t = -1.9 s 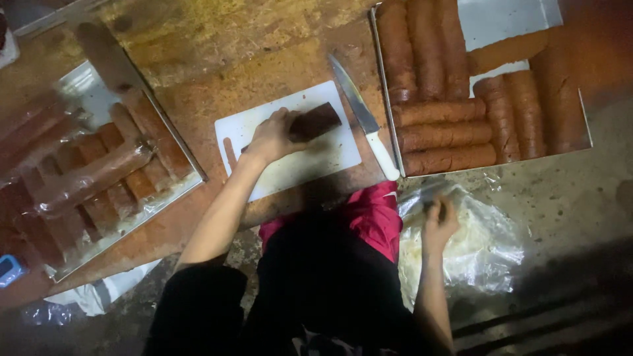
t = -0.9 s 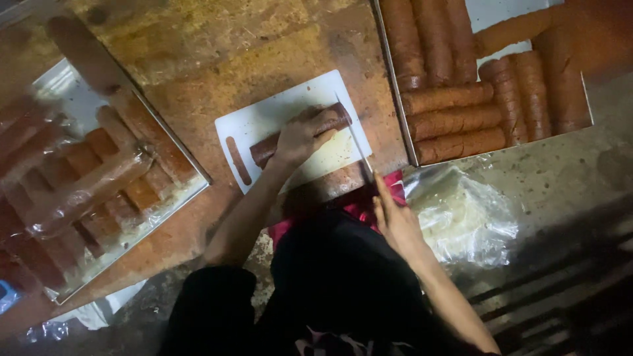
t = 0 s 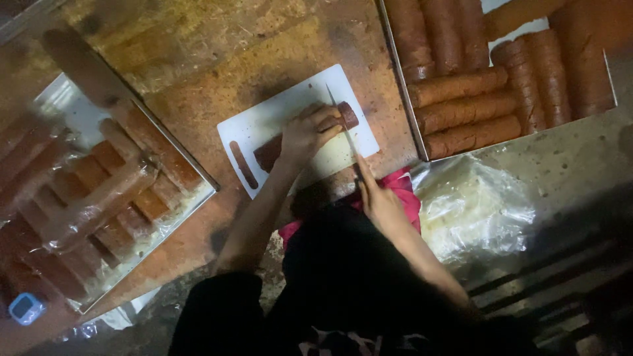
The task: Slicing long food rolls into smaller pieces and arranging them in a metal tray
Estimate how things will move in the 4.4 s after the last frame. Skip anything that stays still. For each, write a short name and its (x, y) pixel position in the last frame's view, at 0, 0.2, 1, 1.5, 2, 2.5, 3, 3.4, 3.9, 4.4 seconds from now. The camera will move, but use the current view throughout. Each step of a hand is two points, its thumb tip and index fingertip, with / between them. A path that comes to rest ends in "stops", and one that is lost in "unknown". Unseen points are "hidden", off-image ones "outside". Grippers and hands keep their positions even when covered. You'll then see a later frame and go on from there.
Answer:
white-handled knife: (352, 146) (356, 156) (346, 154) (349, 168) (344, 167) (310, 109) (345, 169) (331, 169) stops
left hand: (345, 125)/(337, 118) (341, 130)/(333, 125) (333, 135)/(329, 124) (336, 130)/(326, 123) (323, 138)/(319, 125) (323, 140)/(319, 127) (312, 141)/(310, 126) (316, 146)/(314, 127) (316, 142)/(310, 125) (304, 150)/(301, 134)
right hand: (361, 186)/(358, 156) (366, 201)/(362, 172) (353, 194)/(346, 159) (359, 208)/(356, 175) (363, 218)/(358, 186) (325, 160)/(320, 125) (362, 224)/(362, 188) (345, 216)/(338, 181) (336, 207)/(333, 175) (348, 225)/(341, 191)

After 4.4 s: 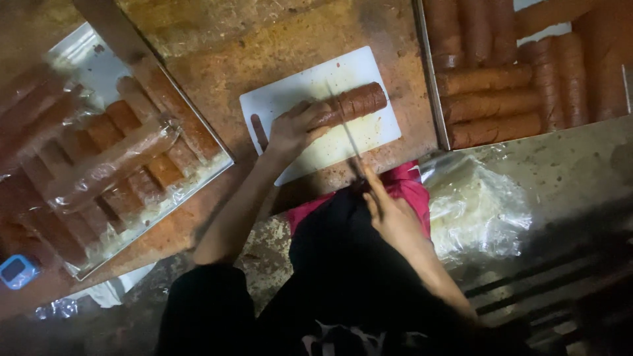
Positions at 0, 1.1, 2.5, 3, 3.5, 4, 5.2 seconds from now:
white-handled knife: (354, 146) (353, 162) (327, 156) (302, 123) (315, 154) (292, 126) (413, 85)
left hand: (329, 127)/(327, 110) (322, 134)/(320, 110) (309, 136)/(306, 120) (309, 134)/(304, 115) (299, 142)/(293, 124) (296, 134)/(287, 124) (316, 144)/(302, 106)
right hand: (369, 203)/(365, 169) (368, 217)/(363, 179) (347, 210)/(342, 177) (318, 165)/(312, 133) (335, 209)/(326, 173) (301, 164)/(295, 136) (358, 119)/(357, 84)

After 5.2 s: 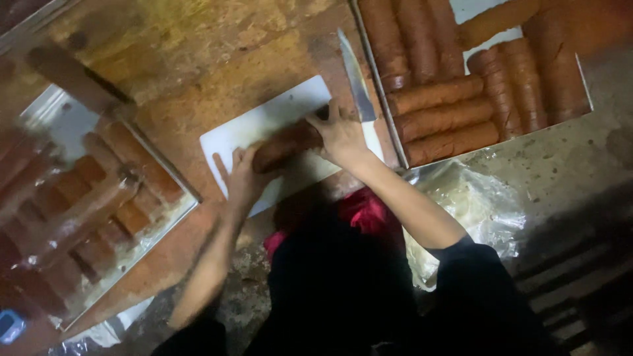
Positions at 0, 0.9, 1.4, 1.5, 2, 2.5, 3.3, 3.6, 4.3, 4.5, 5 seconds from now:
brown food roll: (289, 144) (500, 1) (486, 12) (495, 1) stops
brown food roll: (71, 77) hidden hidden hidden (83, 95) (80, 85) (304, 180) (304, 181) (292, 168) (280, 166) (273, 158)
clear plastic wrapper: (71, 77) hidden hidden hidden (83, 95) (81, 84) (302, 173) (302, 173) (308, 163) (320, 139) (516, 158)
left hand: (283, 175)/(264, 141) (465, 44)/(469, 9) (514, 12)/outside (503, 14)/outside (125, 81)/(93, 68) (93, 64)/(65, 58) (305, 161)/(295, 145) (290, 147)/(309, 143) (271, 153)/(287, 148) (262, 159)/(270, 152) (289, 168)/(276, 137)
right hand: (317, 149)/(311, 116) outside (512, 23)/outside (521, 19)/outside (489, 212)/(487, 191) (440, 228)/(438, 209) (311, 165)/(310, 173) (315, 176)/(314, 166) (314, 158)/(313, 160) (354, 125)/(343, 128) (516, 220)/(515, 226)

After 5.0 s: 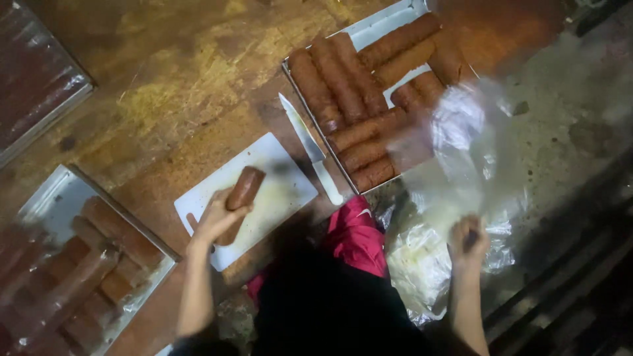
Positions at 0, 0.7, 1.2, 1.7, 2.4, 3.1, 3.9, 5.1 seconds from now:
white-handled knife: (313, 149) (313, 149) (309, 150) (303, 162) (297, 209) (259, 170) (281, 207) (284, 208)
brown food roll: (237, 205) (238, 196) (252, 194) (257, 188) (254, 191) (251, 191) (251, 191) (257, 189)
clear plastic wrapper: (457, 163) (442, 228) stops
left hand: (253, 211)/(240, 186) (257, 201)/(239, 179) (266, 206)/(252, 181) (283, 194)/(265, 168) (280, 182)/(276, 175) (277, 181)/(272, 170) (269, 188)/(266, 175) (265, 193)/(261, 177)
right hand: (474, 219)/(475, 225) (413, 256)/(410, 261) (317, 190)/(315, 173) (327, 198)/(330, 178) (328, 257)/(321, 231) (291, 211)/(281, 186) (314, 255)/(306, 227) (319, 260)/(309, 225)

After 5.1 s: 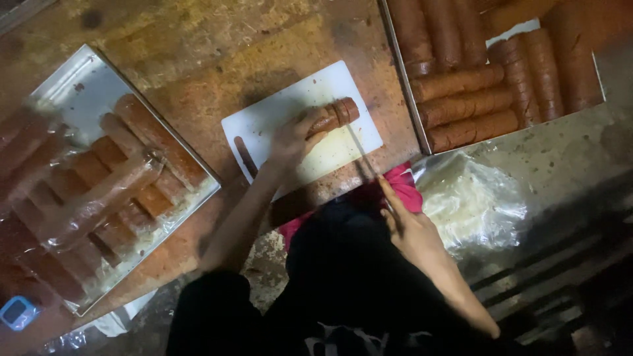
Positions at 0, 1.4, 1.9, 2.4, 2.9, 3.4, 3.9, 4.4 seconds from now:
white-handled knife: (363, 153) (355, 156) (326, 133) (337, 169) (339, 168) (298, 110) (341, 179) (319, 159)
left hand: (323, 132)/(322, 114) (317, 135)/(313, 116) (319, 130)/(316, 120) (316, 132)/(310, 116) (309, 138)/(307, 135) (311, 142)/(305, 127) (306, 150)/(300, 123) (308, 145)/(302, 137)
right hand: (382, 215)/(377, 177) (375, 220)/(368, 184) (340, 181)/(336, 150) (354, 217)/(350, 186) (362, 223)/(355, 188) (311, 152)/(306, 125) (358, 234)/(351, 197) (341, 210)/(332, 177)

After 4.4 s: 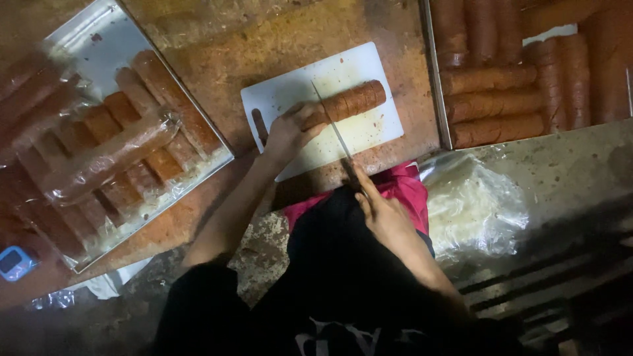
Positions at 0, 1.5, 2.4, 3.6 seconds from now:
white-handled knife: (341, 141) (301, 93) (321, 138) (312, 136)
left hand: (328, 128)/(323, 119) (317, 129)/(313, 113) (314, 131)/(305, 125) (310, 134)/(304, 123)
right hand: (356, 197)/(352, 162) (318, 144)/(312, 114) (346, 194)/(339, 163) (330, 183)/(325, 158)

